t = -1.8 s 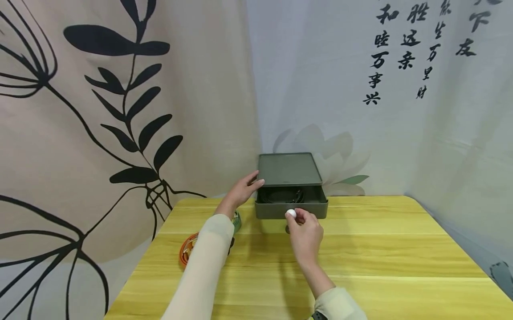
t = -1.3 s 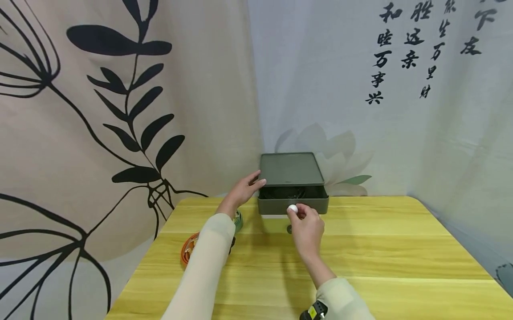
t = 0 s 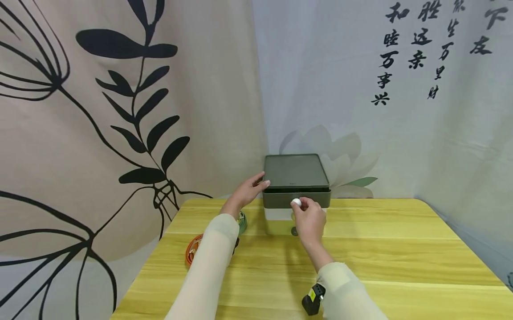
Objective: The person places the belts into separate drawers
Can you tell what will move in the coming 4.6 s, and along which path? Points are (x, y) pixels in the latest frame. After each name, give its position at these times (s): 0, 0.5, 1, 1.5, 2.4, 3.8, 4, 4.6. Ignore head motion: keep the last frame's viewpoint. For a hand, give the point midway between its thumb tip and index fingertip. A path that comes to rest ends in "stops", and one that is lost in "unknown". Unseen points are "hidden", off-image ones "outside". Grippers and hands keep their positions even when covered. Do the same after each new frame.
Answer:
right hand: (291, 201) (290, 199) (289, 198) (289, 197) (290, 196) (305, 184) (311, 179) (319, 172)

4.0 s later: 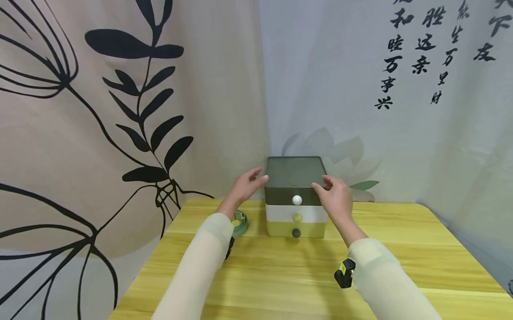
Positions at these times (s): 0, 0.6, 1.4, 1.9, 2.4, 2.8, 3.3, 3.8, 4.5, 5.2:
white drawer with yellow knob: (297, 213) (297, 213) (297, 213) (297, 213) (297, 213) (297, 213) (297, 213) (304, 208) (307, 206) (309, 204)
left hand: (260, 171) (262, 167) (275, 186) (278, 198) (282, 206) (285, 211) (290, 213) (291, 215) stops
right hand: (313, 181) (321, 174) (320, 176) (318, 176) stops

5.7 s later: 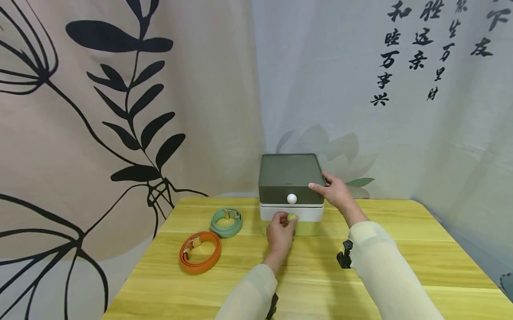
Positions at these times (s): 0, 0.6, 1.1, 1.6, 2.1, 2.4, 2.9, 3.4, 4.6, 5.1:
white drawer with yellow knob: (292, 212) (292, 214) (293, 215) (293, 216) (293, 217) (294, 218) (294, 219) (293, 220) (294, 224) (295, 226)
left hand: (288, 217) (288, 220) (289, 222) (289, 224) (290, 227) (290, 229) (290, 232) (290, 234) (291, 242) (293, 246)

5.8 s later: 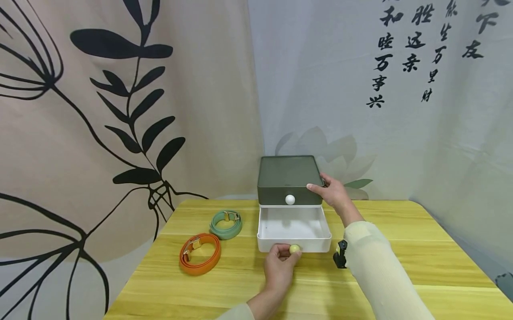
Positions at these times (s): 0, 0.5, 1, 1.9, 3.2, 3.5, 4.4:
left hand: (292, 250) (291, 250) (289, 248) (265, 218) (207, 205) (201, 207) (188, 224)

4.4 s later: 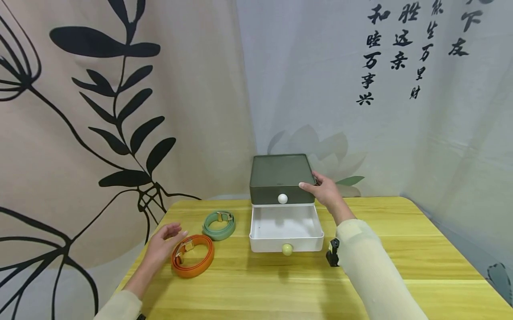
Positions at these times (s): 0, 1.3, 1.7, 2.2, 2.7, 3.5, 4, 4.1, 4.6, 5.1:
left hand: (179, 227) (176, 256) (176, 260) (178, 261) (181, 262) (184, 262) (184, 262) (185, 262) (183, 264) (179, 259)

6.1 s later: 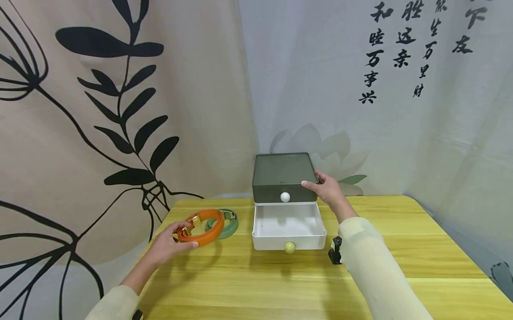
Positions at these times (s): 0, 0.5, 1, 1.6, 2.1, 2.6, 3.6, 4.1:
coiled orange belt: (201, 228) (209, 220) (218, 215) (231, 211) (246, 212) (262, 214) (278, 221) (284, 223)
left hand: (190, 233) (198, 226) (205, 221) (219, 217) (233, 217) (248, 219) (265, 226) (270, 227)

